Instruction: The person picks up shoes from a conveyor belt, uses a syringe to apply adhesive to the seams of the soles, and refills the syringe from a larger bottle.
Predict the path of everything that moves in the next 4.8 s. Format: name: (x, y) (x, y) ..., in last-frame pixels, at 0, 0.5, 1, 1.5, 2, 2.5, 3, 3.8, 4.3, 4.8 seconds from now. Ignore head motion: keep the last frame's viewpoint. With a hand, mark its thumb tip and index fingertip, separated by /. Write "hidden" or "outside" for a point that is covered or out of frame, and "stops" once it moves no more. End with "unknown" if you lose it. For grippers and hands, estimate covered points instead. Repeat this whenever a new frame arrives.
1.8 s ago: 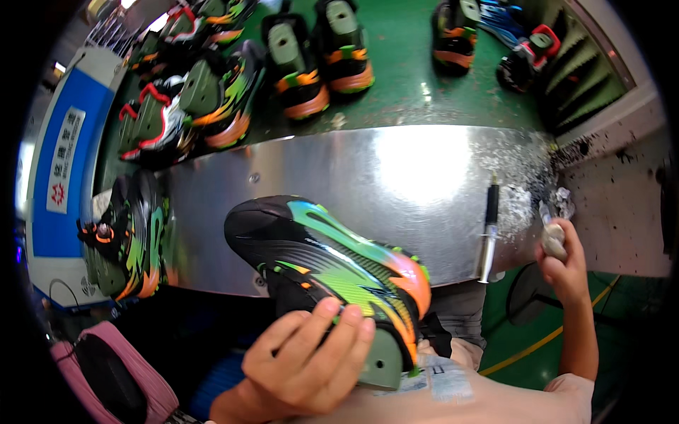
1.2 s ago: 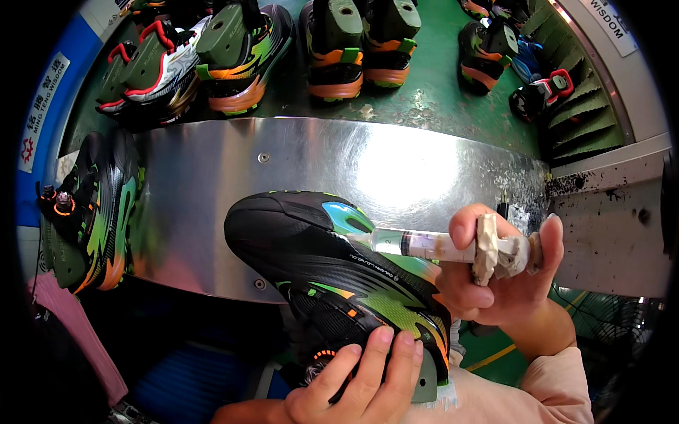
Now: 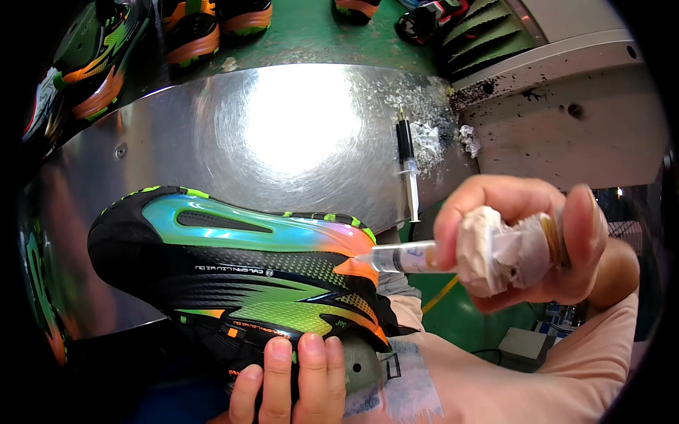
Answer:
clear syringe with tape-wrapped plunger: (451, 255) (391, 252) (374, 330) (473, 255) (457, 217) (465, 195) (501, 151) (472, 132) (477, 141) (469, 141)
black, green and orange sneaker: (244, 276) (246, 263) (234, 258) (255, 268) (297, 212) (307, 193) outside outside stops
black, green and orange sneaker: (246, 16) (246, 16) (246, 16) (246, 16) (246, 16) (246, 16) (252, 5) outside (237, 162) (204, 193)
left hand: (312, 358)/(325, 348) (329, 359)/(336, 337) (334, 360)/(336, 335) (323, 341)/(333, 323) (310, 222)/(331, 159) (351, 167)/(292, 105) outside outside (209, 211)/(202, 57) (231, 262)/(263, 205)
right hand: (598, 112)/(437, 246) (442, 200)/(347, 207) unknown

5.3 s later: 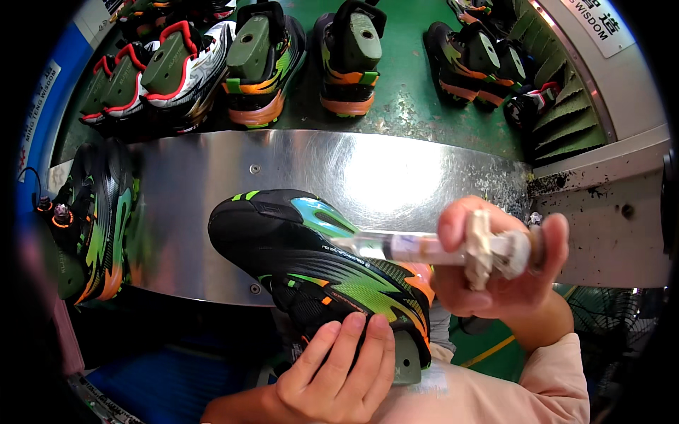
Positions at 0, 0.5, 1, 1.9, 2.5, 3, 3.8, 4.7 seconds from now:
clear syringe with tape-wrapped plunger: (446, 249) (402, 243) (462, 300) (431, 289) (419, 323) (488, 313) (507, 266) (522, 230)
black, green and orange sneaker: (324, 276) (320, 273) (309, 287) (317, 281) (310, 271) (328, 284) (395, 237) (349, 246)
left hand: (377, 356)/(383, 335) (372, 361)/(376, 338) (350, 370)/(359, 353) (355, 362)/(364, 349) (352, 372)/(362, 340) (369, 349)/(373, 334) (432, 224)/(443, 137) (324, 245)/(367, 173)
right hand: (595, 197)/(445, 232) (539, 213)/(378, 239) (564, 279)/(459, 295) (478, 233)/(430, 272) (428, 422)/(452, 284) (583, 317)/(475, 311) (542, 286)/(471, 267) (456, 298)/(478, 231)

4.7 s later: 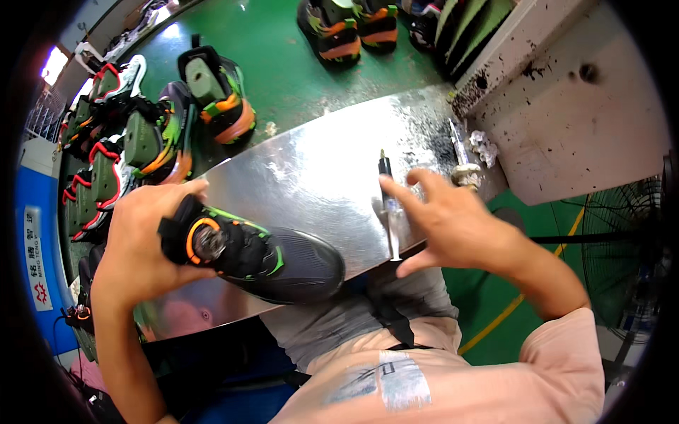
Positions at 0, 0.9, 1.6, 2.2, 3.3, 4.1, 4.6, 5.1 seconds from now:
black-filled syringe with white plunger: (389, 204) (200, 280) (182, 300) (308, 327) (429, 227) (428, 243) (407, 304) (384, 340)
black, green and orange sneaker: (255, 254) (242, 317) (252, 315) (266, 320) (255, 271) (294, 272) (304, 274) (300, 271)
left hand: (205, 265)/(202, 201) (221, 361)/(220, 348) (228, 363)/(228, 349) (228, 367)/(230, 356) (216, 307)/(171, 252) (282, 318)/(250, 300) (295, 322)/(256, 298) (279, 320)/(258, 314)
right hand: (405, 265)/(392, 186) (109, 216)/(180, 277) (87, 324)/(191, 303) outside/(331, 316) (528, 207)/(414, 248) (487, 262)/(415, 254) (414, 385)/(388, 320) outside/(375, 343)

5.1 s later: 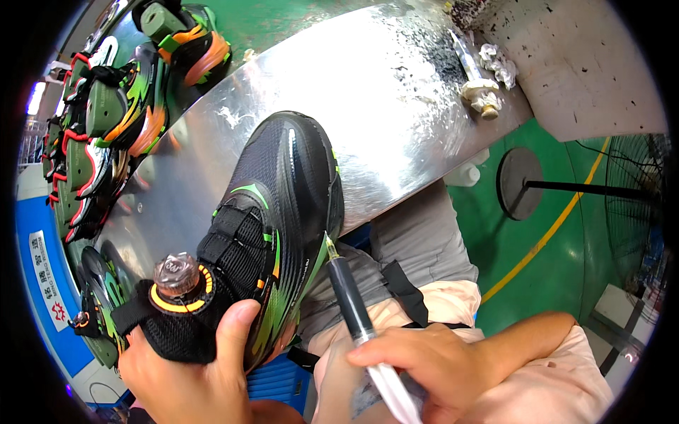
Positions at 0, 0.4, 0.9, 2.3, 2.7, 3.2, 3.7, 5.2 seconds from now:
black-filled syringe with white plunger: (365, 339) (431, 57) (163, 167) (410, 64) (415, 95) (456, 100) (456, 74) (171, 282)
black, green and orange sneaker: (260, 238) (278, 254) (281, 268) outside stops
black, green and orange sneaker: (186, 42) (186, 42) (186, 42) (186, 42) (157, 57) (201, 191) (201, 231) (240, 294)
left hand: (227, 310)/(207, 302) (231, 312)/(230, 313) (246, 335)/(247, 336) outside (127, 48)/(116, 12) (144, 267)/(110, 163) (152, 292)/(131, 272) (211, 353)/(204, 354)
right hand: outside/(357, 338) (452, 99)/(423, 40) (232, 300)/(150, 179) (414, 147)/(403, 66) (421, 179)/(404, 95) (457, 162)/(435, 84) (472, 125)/(442, 65) unknown

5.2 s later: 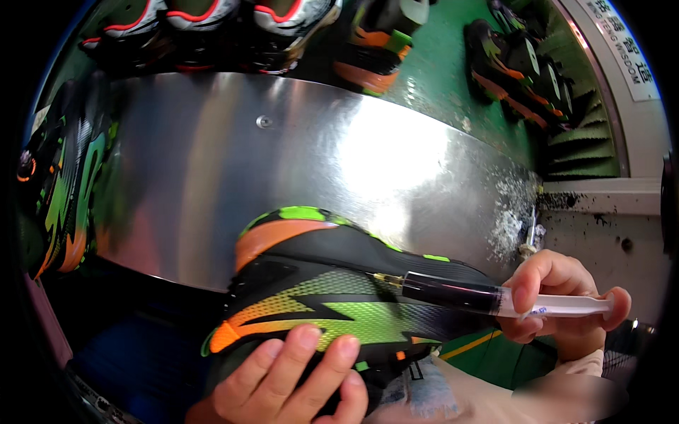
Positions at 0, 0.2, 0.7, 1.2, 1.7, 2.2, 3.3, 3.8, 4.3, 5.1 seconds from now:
clear syringe with tape-wrapped plunger: (530, 235) (530, 235) (530, 235) (530, 235) (530, 235) (530, 235) (529, 239) (561, 262) (479, 232) (480, 279)
black-filled syringe with white plunger: (499, 301) (525, 316) (555, 312) (531, 273) (542, 260) (529, 295) (492, 229) stops
black, green and orange sneaker: (334, 307) (340, 306) (356, 290) (333, 241) (403, 249) (429, 254) (413, 232) (339, 280) (339, 271) (333, 266)
left hand: (339, 377)/(343, 381) (334, 370)/(338, 373) (358, 350)/(368, 341) (330, 275)/(342, 145) (469, 316)/(477, 232) (499, 309)/(491, 277) (452, 245)/(505, 218) (407, 376)/(413, 356) (425, 375)/(426, 356) (422, 382)/(420, 357)
right hand: (650, 287)/(517, 298) (648, 284)/(538, 324) (629, 312)/(557, 314) (584, 283)/(515, 276) (571, 292)/(522, 262) (539, 322)/(511, 301) (509, 283)/(528, 242) (623, 307)/(572, 258) (598, 205)/(483, 215) (606, 317)/(481, 273)

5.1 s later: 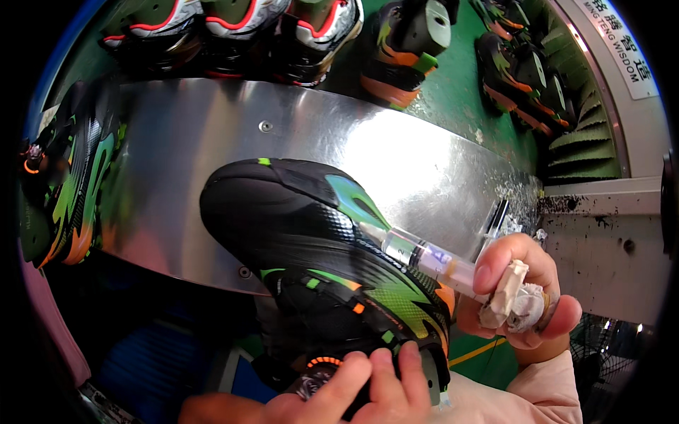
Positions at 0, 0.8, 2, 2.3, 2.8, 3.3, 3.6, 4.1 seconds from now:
clear syringe with tape-wrapped plunger: (467, 277) (514, 319) (499, 337) (519, 327) (528, 284) (553, 269) (566, 256) (556, 249)
black, green and orange sneaker: (329, 265) (335, 288) (335, 275) (369, 282) (456, 243) (451, 224) (563, 50) (512, 78)
left hand: (408, 382)/(407, 356) (360, 378)/(371, 372) (371, 359)/(392, 366) (394, 374)/(404, 362) (446, 280)/(502, 210) (484, 183)/(482, 104) (570, 43)/(585, 44) (456, 33)/outside
right hand: (599, 318)/(469, 272) (591, 291)/(490, 290) (596, 365)/(489, 316) (601, 339)/(503, 320) (561, 300)/(493, 284) (574, 296)/(523, 262) (576, 302)/(554, 258) (574, 275)/(543, 250)

